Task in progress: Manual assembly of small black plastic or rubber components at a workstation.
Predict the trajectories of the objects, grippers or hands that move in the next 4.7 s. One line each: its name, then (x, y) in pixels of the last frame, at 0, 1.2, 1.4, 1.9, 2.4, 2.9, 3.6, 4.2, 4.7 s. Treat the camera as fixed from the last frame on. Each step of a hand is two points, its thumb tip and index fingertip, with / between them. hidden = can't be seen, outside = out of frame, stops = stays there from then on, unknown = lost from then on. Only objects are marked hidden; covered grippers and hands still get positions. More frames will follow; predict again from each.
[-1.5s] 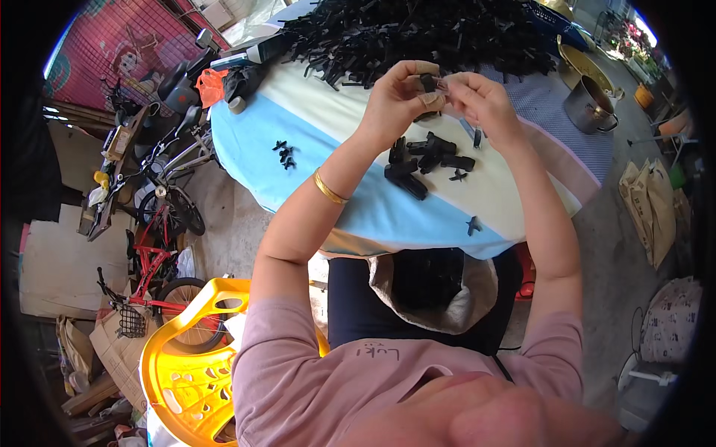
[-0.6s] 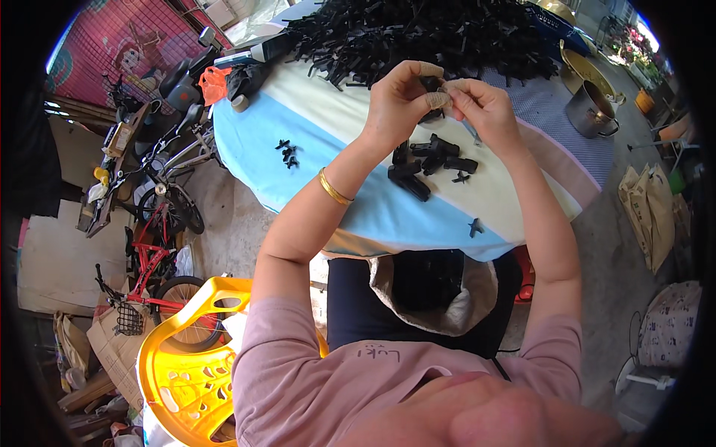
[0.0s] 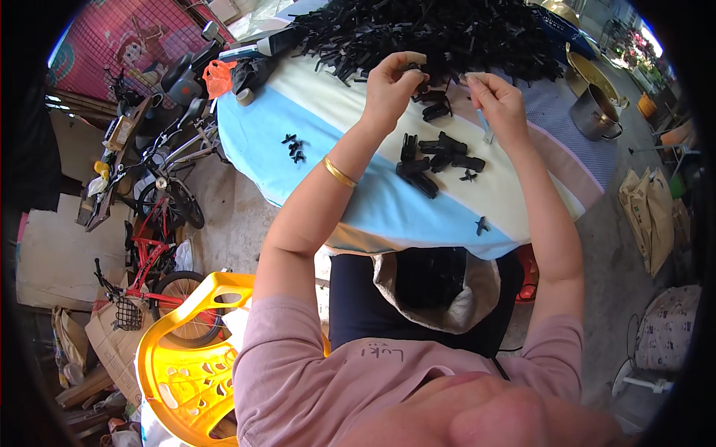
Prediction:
small metal tool with light blue handle: (480, 113) (487, 89) (480, 99) (471, 99) (460, 101) (453, 103) (460, 102) (470, 94) (466, 94)
black plastic clip: (417, 74) (458, 131) (454, 136) hidden hidden hidden hidden hidden hidden
black plastic clip: hidden hidden hidden (432, 80) (421, 66) (413, 72) (429, 67) (457, 74) (436, 87)
left hand: (421, 73)/(424, 59) (458, 141)/(476, 126) (461, 144)/(475, 127) (443, 100)/(430, 51) (431, 82)/(424, 49) (433, 87)/(421, 64) (436, 79)/(423, 53) (426, 106)/(431, 46) (434, 89)/(433, 86)
right hand: (471, 80)/(463, 82) (465, 75)/(469, 72) (461, 88)/(466, 78) (442, 82)/(447, 79) (434, 77)/(430, 81) (435, 75)/(427, 78) (440, 69)/(436, 67) (460, 62)/(448, 57) (444, 77)/(434, 65)

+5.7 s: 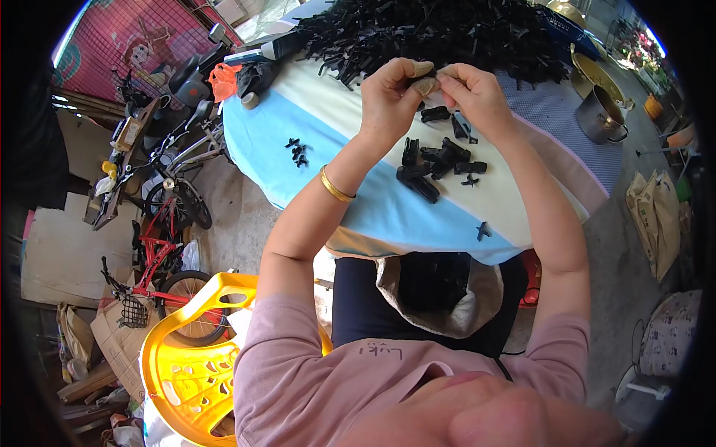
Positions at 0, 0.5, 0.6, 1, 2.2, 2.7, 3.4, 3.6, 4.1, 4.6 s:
small metal tool with light blue handle: (458, 112) (475, 100) (471, 102) (454, 97) (461, 108) (458, 100) (459, 100) (458, 101) (459, 101) (468, 83)
black plastic clip: (425, 77) (431, 146) stops
black plastic clip: (417, 104) (417, 104) (418, 102) (415, 75) (429, 72) (431, 68) (432, 69) (430, 70) (428, 60) (445, 89)
left hand: (429, 83)/(426, 68) (414, 103)/(431, 93) (409, 102)/(428, 92) (417, 69)/(414, 51) (430, 80)/(428, 64) (432, 79)/(426, 60) (432, 79)/(428, 62) (430, 79)/(426, 61) (419, 66)/(417, 50) (435, 82)/(443, 63)
right hand: (442, 77)/(437, 83) (458, 68)/(454, 75) (450, 75)/(450, 80) (430, 102)/(431, 88) (440, 77)/(436, 83) (441, 76)/(435, 79) (441, 77)/(437, 82) (442, 77)/(439, 81) (439, 75)/(436, 79) (444, 73)/(449, 68)

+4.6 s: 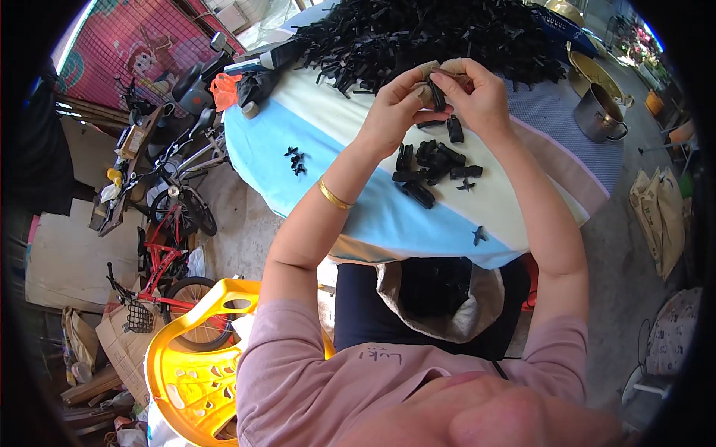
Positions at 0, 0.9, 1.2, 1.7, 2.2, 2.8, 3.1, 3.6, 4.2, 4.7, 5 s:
small metal tool with light blue handle: (460, 87) (448, 117) (496, 90) (493, 98) (443, 102) (455, 108) (453, 109) (452, 113) (457, 91) (461, 98) (456, 113)
black plastic clip: (436, 94) (416, 81) hidden hidden hidden hidden hidden hidden hidden hidden hidden
black plastic clip: hidden hidden (432, 98) (427, 87) (422, 75) (414, 76) (417, 79) (419, 81) (411, 79) (441, 88) (416, 82)
left hand: (427, 88)/(436, 68) (422, 88)/(416, 71) (437, 111)/(436, 83) (438, 94)/(447, 98) (410, 82)/(422, 53) (414, 83)/(408, 60) (424, 90)/(420, 68) (419, 88)/(420, 72) (400, 73)/(411, 61) (442, 104)/(443, 73) (429, 93)/(426, 69)
right hand: (436, 78)/(441, 73) (430, 82)/(424, 88) (473, 61)/(476, 63) (486, 92)/(485, 85) (425, 105)/(427, 95) (438, 83)/(436, 82) (432, 85)/(430, 87) (429, 86)/(429, 92) (433, 85)/(436, 76) (427, 93)/(437, 86) (434, 83)/(430, 88)

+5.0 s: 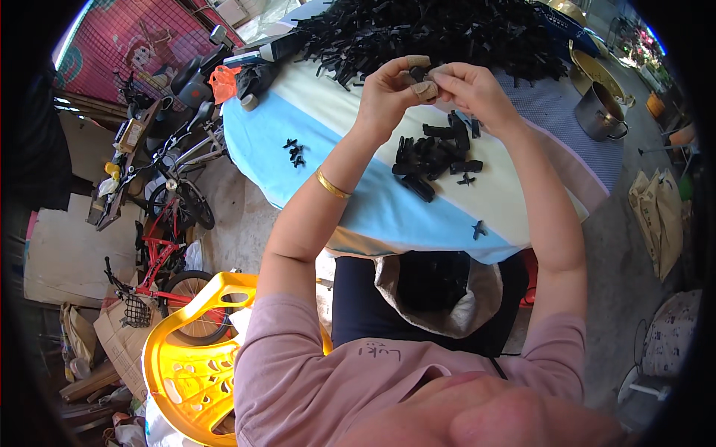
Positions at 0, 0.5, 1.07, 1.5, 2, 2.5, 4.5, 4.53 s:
small metal tool with light blue handle: (458, 107) (454, 113) (503, 71) (498, 82) (459, 107) stops
black plastic clip: (418, 75) (414, 78) (439, 117) stops
black plastic clip: hidden hidden hidden hidden (419, 84) (426, 71) (424, 76) (422, 76)
left hand: (430, 86)/(428, 62) (428, 85)/(426, 67) (445, 118)/(449, 103) (443, 104)/(440, 81) (434, 101)/(422, 48) (419, 78)/(418, 53) (431, 91)/(427, 63) (431, 91)/(426, 61)
right hand: (436, 77)/(432, 81) (433, 80)/(428, 86) (486, 60)/(493, 56) (475, 77)/(480, 77) (436, 93)/(441, 101) (442, 70)/(436, 75) (438, 77)/(436, 82) (440, 77)/(436, 83)

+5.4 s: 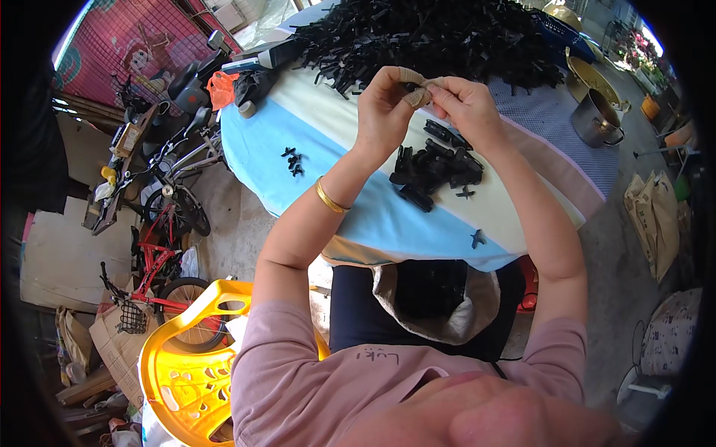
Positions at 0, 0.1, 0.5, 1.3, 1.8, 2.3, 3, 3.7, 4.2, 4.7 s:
small metal tool with light blue handle: (451, 117) (451, 119) (465, 96) (451, 97) (451, 106) (450, 114) (450, 121) (453, 112) (457, 114) (465, 107)
black plastic clip: (413, 86) (411, 86) (453, 138) (472, 165) stops
black plastic clip: hidden hidden hidden (415, 89) (392, 68) (412, 82) (411, 84) (416, 81) (417, 85) (441, 102)
left hand: (422, 93)/(417, 79) (424, 94)/(417, 78) (452, 150)/(459, 131) (397, 73)/(401, 71) (386, 65)/(393, 49) (426, 91)/(417, 68) (428, 92)/(416, 76) (428, 95)/(424, 66) (429, 93)/(422, 68) (431, 136)/(436, 69)
right hand: (430, 88)/(421, 88) (431, 86)/(423, 88) (453, 88)/(456, 84) (436, 90)/(432, 80) (432, 96)/(428, 86) (434, 87)/(425, 84) (431, 89)/(420, 89) (437, 85)/(428, 88) (441, 81)/(433, 81) (441, 90)/(438, 84)

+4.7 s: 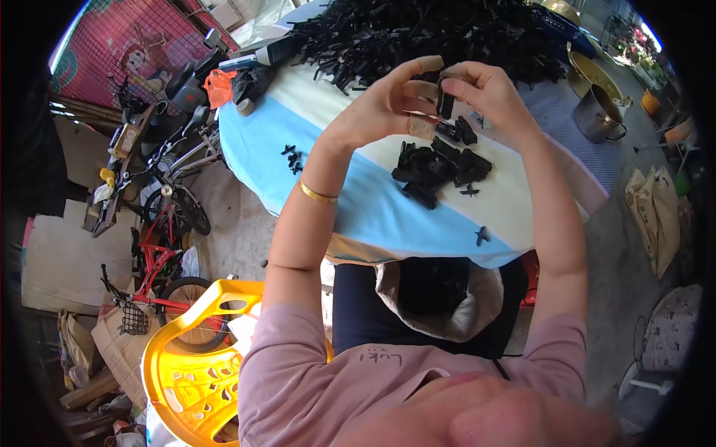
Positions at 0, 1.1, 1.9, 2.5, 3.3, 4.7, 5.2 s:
small metal tool with light blue handle: (469, 103) (458, 109) hidden hidden (453, 111) (459, 109) (455, 115)
black plastic clip: (445, 98) (426, 77) (458, 156) (465, 190) stops
black plastic clip: hidden hidden hidden (408, 88) (422, 80) (422, 81) (416, 83)
left hand: (436, 133)/(440, 64) (427, 88)/(426, 72) (463, 170)/(472, 152) (399, 66)/(425, 76) (428, 91)/(425, 64) (435, 95)/(431, 71) (428, 91)/(422, 76)
right hand: (445, 85)/(441, 79) (440, 86)/(437, 90) (442, 92)/(442, 89) (438, 97)/(433, 90) (435, 85)/(435, 94) (440, 78)/(439, 80) (433, 84)/(429, 95)

